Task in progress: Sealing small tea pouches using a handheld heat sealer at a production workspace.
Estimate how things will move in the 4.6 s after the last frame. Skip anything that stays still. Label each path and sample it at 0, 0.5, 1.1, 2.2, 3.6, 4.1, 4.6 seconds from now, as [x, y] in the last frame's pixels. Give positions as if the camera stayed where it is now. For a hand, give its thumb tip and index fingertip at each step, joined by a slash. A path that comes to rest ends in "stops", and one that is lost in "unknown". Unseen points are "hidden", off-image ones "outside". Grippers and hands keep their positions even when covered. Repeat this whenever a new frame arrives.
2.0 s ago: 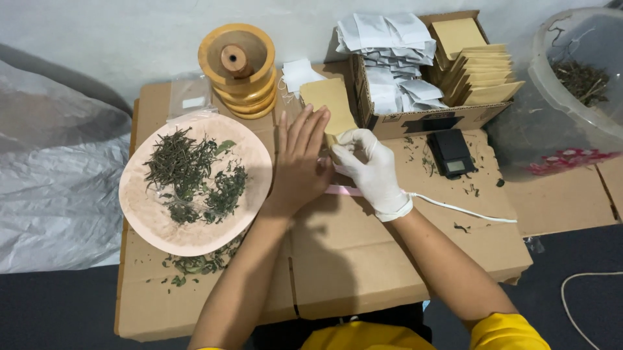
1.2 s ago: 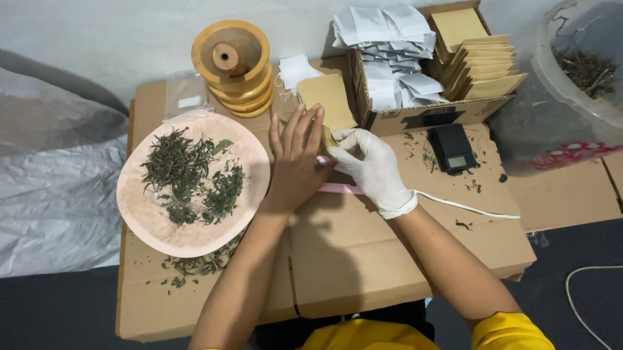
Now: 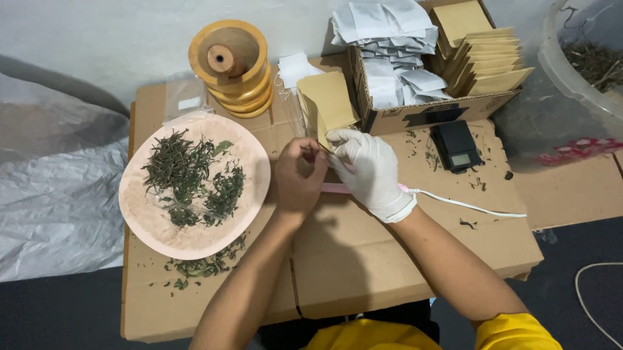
kraft paper pouch: [327, 112] [328, 113] [326, 116] [331, 139] [314, 151] [317, 152] [326, 157]
left hand: [325, 152]/[322, 150] [319, 152]/[317, 152] [321, 157]/[321, 155] [324, 159]/[321, 157] [328, 151]/[341, 125] [341, 158]/[348, 129] [344, 176]/[340, 129]
right hand: [326, 154]/[336, 157] [325, 155]/[335, 151] [329, 161]/[328, 144] [330, 161]/[331, 147] [328, 164]/[334, 150] [328, 169]/[331, 166] [340, 162]/[342, 153]

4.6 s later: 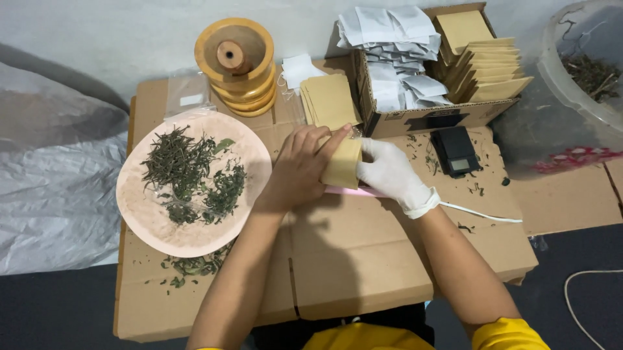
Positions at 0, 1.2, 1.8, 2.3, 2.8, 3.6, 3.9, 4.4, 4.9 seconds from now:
kraft paper pouch: [329, 158] [305, 149] [322, 148] [328, 148] [329, 157] [322, 155] [316, 156] stops
left hand: [346, 177]/[345, 130] [328, 144]/[329, 115] [333, 150]/[327, 116] [338, 159]/[313, 114] [339, 157]/[348, 131] [338, 160]/[346, 125] [345, 162]/[353, 135] [346, 157]/[355, 133] [345, 156]/[353, 134]
right hand: [343, 163]/[345, 154] [335, 160]/[352, 140] [342, 166]/[324, 135] [351, 162]/[332, 143] [365, 161]/[348, 117] [326, 169]/[341, 102] [334, 171]/[336, 119] [334, 174]/[356, 100] [334, 171]/[326, 147]

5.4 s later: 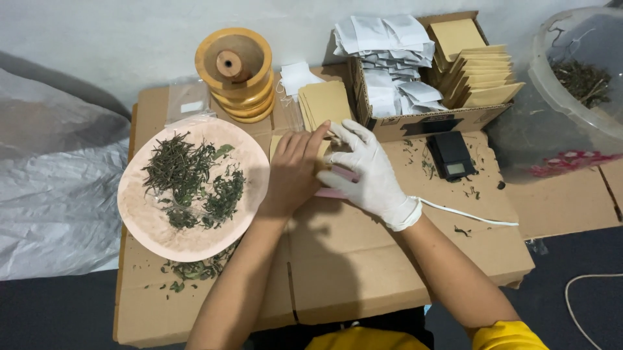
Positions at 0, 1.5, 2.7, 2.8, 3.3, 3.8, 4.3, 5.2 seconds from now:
kraft paper pouch: [302, 157] [324, 158] [349, 211] [347, 206] [318, 202] [321, 210] stops
white tea bag: hidden hidden [383, 96] [382, 96] [403, 96] [349, 156] [337, 172] [282, 156]
pink handheld heat sealer: [343, 186] [343, 186] [343, 186] [343, 186] [343, 186] [343, 186] [343, 186] [355, 173]
left hand: [317, 151]/[327, 122] [321, 153]/[327, 121] [366, 237]/[362, 191] [369, 232]/[360, 184] [348, 219]/[331, 177] [348, 227]/[330, 181] [342, 207]/[320, 158] [275, 142]/[290, 146]
right hand: [315, 173]/[322, 159] [349, 163]/[358, 161] [385, 90]/[381, 81] [385, 91]/[378, 84] [395, 86]/[400, 78] [371, 142]/[369, 138] [353, 162]/[352, 159] [348, 195]/[356, 154]

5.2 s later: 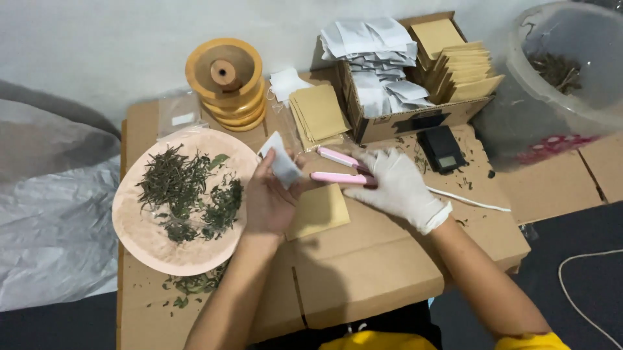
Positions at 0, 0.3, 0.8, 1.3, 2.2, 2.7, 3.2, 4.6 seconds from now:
white tea bag: [280, 160] [298, 166] [310, 169] [322, 173] [319, 181] [323, 180] [328, 180] hidden
pink handheld heat sealer: [354, 171] [360, 166] [348, 148] [346, 163] [345, 169] [346, 177] [345, 178] [344, 172]
left hand: [273, 147]/[288, 150] [294, 154]/[303, 153] [314, 165]/[312, 159] [322, 173]/[319, 163] [324, 173]/[323, 163] [328, 182]/[336, 175] [329, 180]/[334, 179] [328, 190]/[326, 148]
right hand: [348, 195]/[352, 154] [354, 183]/[363, 156] [328, 165]/[337, 136] [336, 174]/[343, 155] [337, 176]/[345, 164] [334, 186]/[345, 168] [335, 188]/[347, 169] [336, 181]/[348, 165]

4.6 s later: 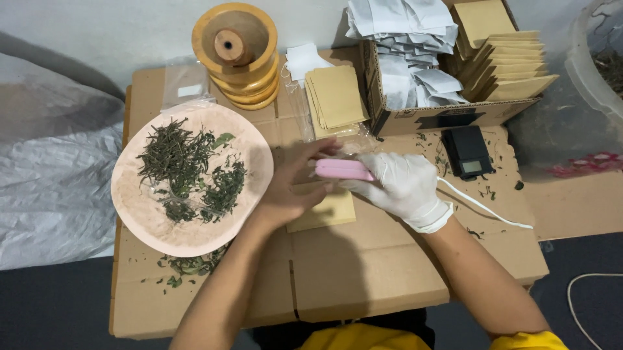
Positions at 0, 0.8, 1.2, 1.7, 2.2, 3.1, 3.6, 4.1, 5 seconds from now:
white tea bag: hidden hidden hidden hidden hidden [360, 203] [350, 192] [340, 181] [340, 190]
pink handheld heat sealer: [356, 170] [361, 181] [364, 183] [376, 189] [377, 186] [378, 180] [389, 189] [432, 154] [364, 174]
left hand: [336, 189]/[339, 142] [343, 195]/[340, 171] [355, 197]/[349, 175] [365, 205]/[360, 186] [367, 199]/[361, 181] [360, 197]/[363, 187] [360, 202]/[366, 202] [331, 177]/[338, 173] [338, 174]/[345, 170]
right hand: [346, 179]/[362, 162] [346, 193]/[357, 167] [362, 176]/[366, 176] [375, 184]/[375, 180] [378, 169]/[388, 186] [391, 158]/[389, 181] [404, 166]/[404, 184] [441, 136]/[430, 154] [343, 182]/[352, 167]

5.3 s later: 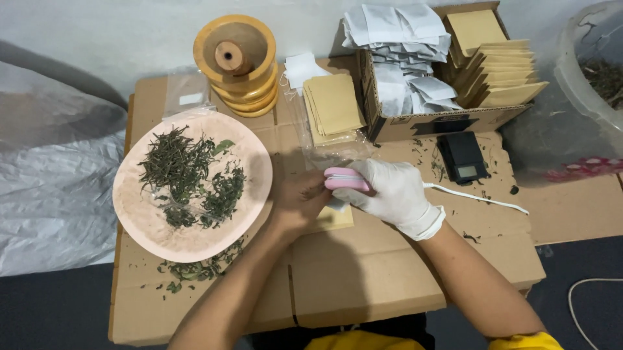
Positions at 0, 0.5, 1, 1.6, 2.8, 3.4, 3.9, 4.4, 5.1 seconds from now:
white tea bag: [337, 198] [338, 201] [338, 223] [338, 185] [336, 192] [335, 191] hidden hidden hidden
pink handheld heat sealer: [360, 181] [360, 184] [356, 202] [360, 188] [356, 187] [355, 188] [357, 191] [356, 192] [364, 180]
left hand: [335, 183]/[342, 176] [343, 194]/[352, 179] [349, 221]/[315, 234] [345, 189]/[346, 194] [332, 193]/[335, 197] [335, 192]/[333, 200] [336, 189]/[337, 201] [334, 192]/[336, 200] [330, 185]/[323, 146]
right hand: [336, 190]/[350, 171] [339, 195]/[353, 175] [332, 201]/[347, 205] [337, 209]/[349, 183] [337, 203]/[350, 178] [337, 204]/[348, 178] [343, 206]/[353, 185] [342, 202]/[354, 191] [343, 190]/[358, 173]

